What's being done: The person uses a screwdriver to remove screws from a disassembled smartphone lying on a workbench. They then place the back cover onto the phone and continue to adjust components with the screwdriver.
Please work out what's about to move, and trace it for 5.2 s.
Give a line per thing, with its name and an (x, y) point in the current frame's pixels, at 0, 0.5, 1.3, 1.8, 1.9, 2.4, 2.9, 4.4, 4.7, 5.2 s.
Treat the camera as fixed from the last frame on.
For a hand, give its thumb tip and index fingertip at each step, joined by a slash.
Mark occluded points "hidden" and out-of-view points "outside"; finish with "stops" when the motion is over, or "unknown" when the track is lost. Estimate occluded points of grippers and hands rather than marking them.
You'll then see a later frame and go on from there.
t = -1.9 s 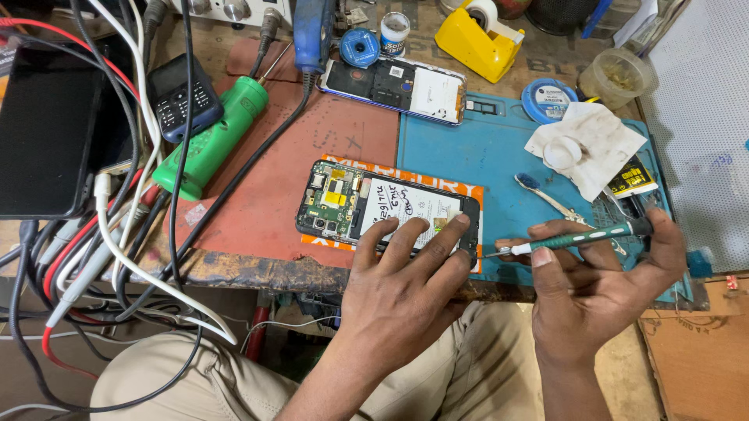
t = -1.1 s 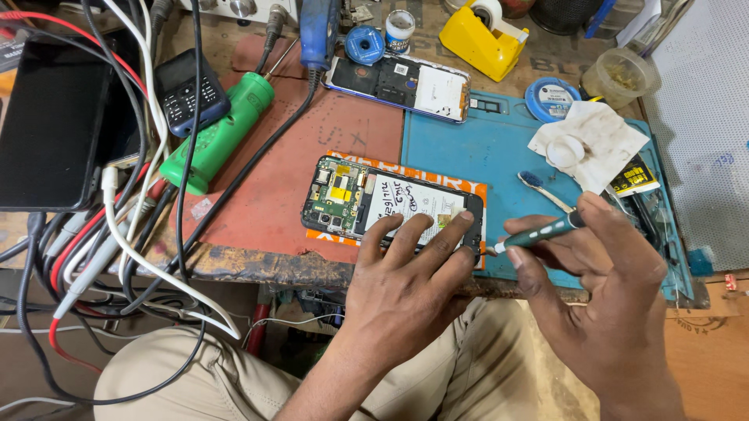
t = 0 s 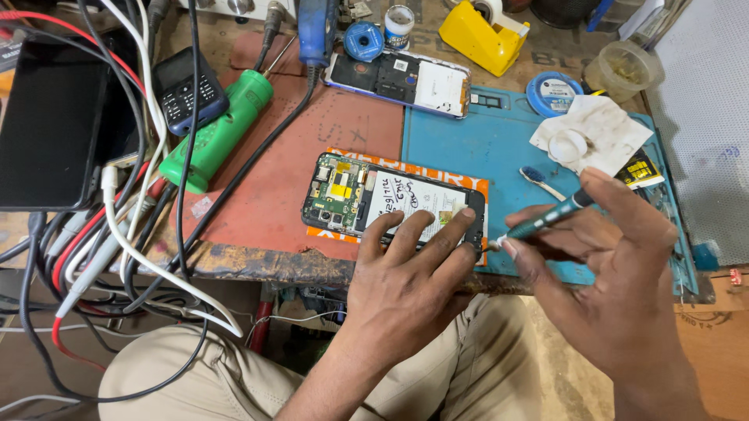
green precision screwdriver: (540, 222) (531, 214) (535, 219) (522, 222) (532, 219) (531, 215) (521, 37) (562, 180) stops
right hand: (510, 248)/(588, 177) (505, 252)/(581, 184) (510, 239)/(599, 178) (504, 259)/(560, 185) (511, 233)/(593, 170) (510, 248)/(578, 170) (509, 62)/outside (536, 187)/(629, 165) (530, 184)/(622, 161) (536, 192)/(626, 166)

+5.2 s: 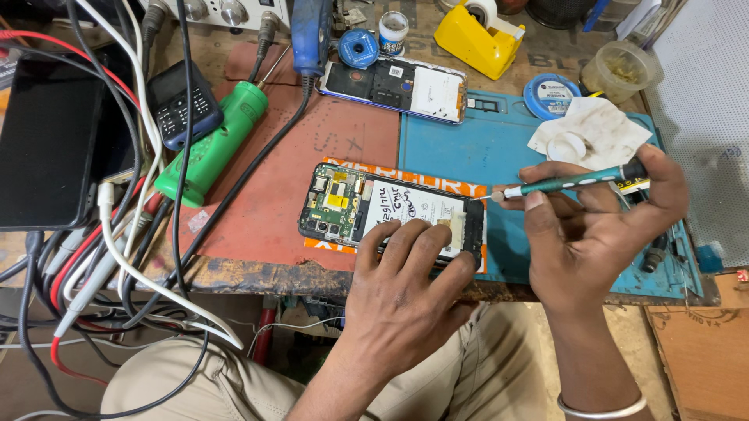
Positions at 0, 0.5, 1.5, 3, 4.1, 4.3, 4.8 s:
green precision screwdriver: (562, 184) (577, 259) (587, 252) (571, 243) (542, 171) (532, 171) (521, 158)
left hand: (470, 310)/(465, 263) (471, 275)/(444, 248) (457, 268)/(445, 253) (461, 274)/(452, 259) (482, 316)/(470, 249) (467, 308)/(473, 248) (460, 283)/(476, 247)
right hand: (536, 196)/(626, 168) (545, 266)/(665, 257) (552, 266)/(684, 229) (531, 253)/(659, 216) (509, 190)/(610, 144) (500, 192)/(588, 141) (503, 189)/(560, 121)

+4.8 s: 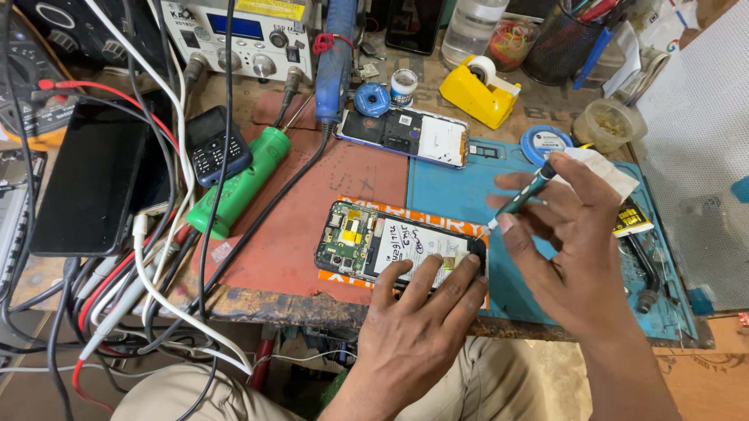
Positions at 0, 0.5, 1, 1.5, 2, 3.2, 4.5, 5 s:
green precision screwdriver: (520, 200) (524, 200) (511, 200) (523, 202) (516, 199) (532, 110) (584, 253) (558, 247)
left hand: (462, 318)/(478, 282) (463, 314)/(477, 282) (460, 317)/(477, 282) (461, 315)/(476, 282) (461, 316)/(477, 281) (462, 316)/(476, 282) (452, 314)/(456, 289) (453, 317)/(455, 291)
right hand: (503, 227)/(555, 168) (500, 214)/(571, 159) (495, 234)/(547, 169) (497, 214)/(569, 159) (496, 236)/(550, 173) (511, 129)/(584, 73) (556, 265)/(673, 249) (531, 259)/(637, 239)

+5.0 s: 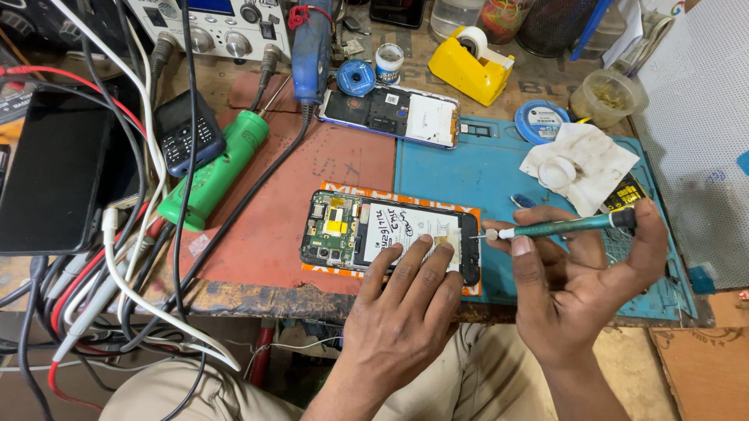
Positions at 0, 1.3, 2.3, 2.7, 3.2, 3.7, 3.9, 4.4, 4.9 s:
green precision screwdriver: (555, 228) (547, 241) (523, 219) (527, 214) (511, 210) (516, 211) (517, 207) (514, 210) (548, 168)
right hand: (527, 241)/(637, 217) (519, 253)/(618, 222) (494, 232)/(561, 174) (483, 234)/(543, 182) (485, 236)/(553, 165) (490, 234)/(560, 163) (491, 231)/(559, 163) (484, 239)/(549, 173) (512, 188)/(573, 115)

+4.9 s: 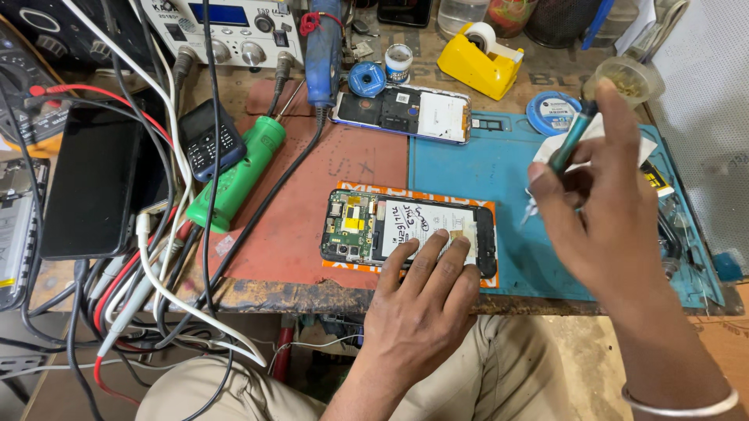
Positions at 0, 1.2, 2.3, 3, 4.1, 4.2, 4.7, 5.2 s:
green precision screwdriver: (561, 158) hidden (511, 175) stops
black plastic motherboard cover: (400, 110) (413, 103) (427, 74) (376, 246) (370, 295) (382, 332) (431, 368) (437, 353)
stained white tissue: (591, 143) (591, 143) (591, 143) (591, 143) (591, 143) (591, 156) (625, 145) (685, 121)
left hand: (466, 293)/(466, 271) (474, 290)/(473, 273) (471, 294)/(471, 271) (402, 306)/(347, 195) (279, 259)/(386, 200) (292, 271)/(416, 214) (348, 308)/(468, 269) (363, 278)/(449, 260)
right hand: (526, 180)/(586, 104) (421, 82)/(431, 83) (447, 73)/(456, 62) (407, 297)/(427, 277) (621, 154)/(654, 138) (626, 149)/(665, 135) (667, 117)/(673, 119) (687, 137)/(701, 127)

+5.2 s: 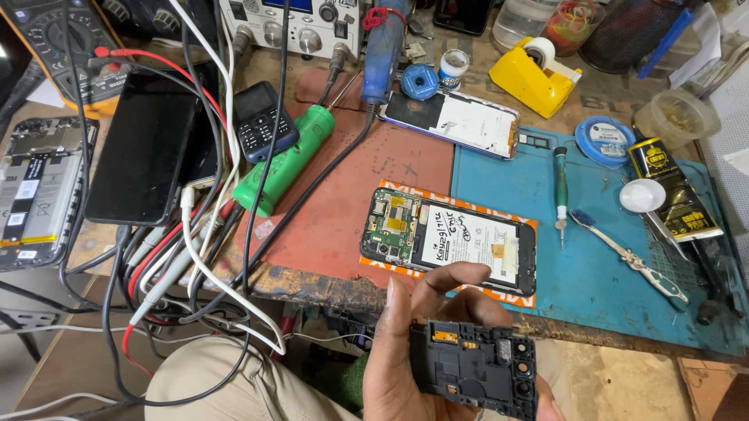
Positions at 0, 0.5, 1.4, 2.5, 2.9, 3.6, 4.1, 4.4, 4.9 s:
green precision screwdriver: (561, 193) (561, 193) (561, 193) (561, 193) (576, 154) (530, 385) (532, 385) (546, 388) (641, 342)
black plastic motherboard cover: (473, 367) (465, 344) (467, 342) (441, 315) (445, 314) (430, 324) (429, 327) (434, 330) (436, 319)
stained white tissue: (740, 165) (703, 185) (581, 363) (690, 237) stops
left hand: (388, 279)/(475, 272) (386, 279)/(466, 262) (411, 277)/(462, 267) (380, 271)/(435, 258) (384, 269)/(442, 259) (360, 299)/(419, 282) (363, 301)/(421, 285) (367, 306)/(423, 290) (366, 291)/(425, 282)
right hand: (725, 180)/(740, 172) (693, 206)/(728, 181) (607, 311)/(638, 261) (640, 226)/(654, 222) (575, 166)/(593, 161) (536, 359)/(541, 330) (527, 366)/(527, 334) (549, 378)/(541, 344) (567, 322)/(566, 294)

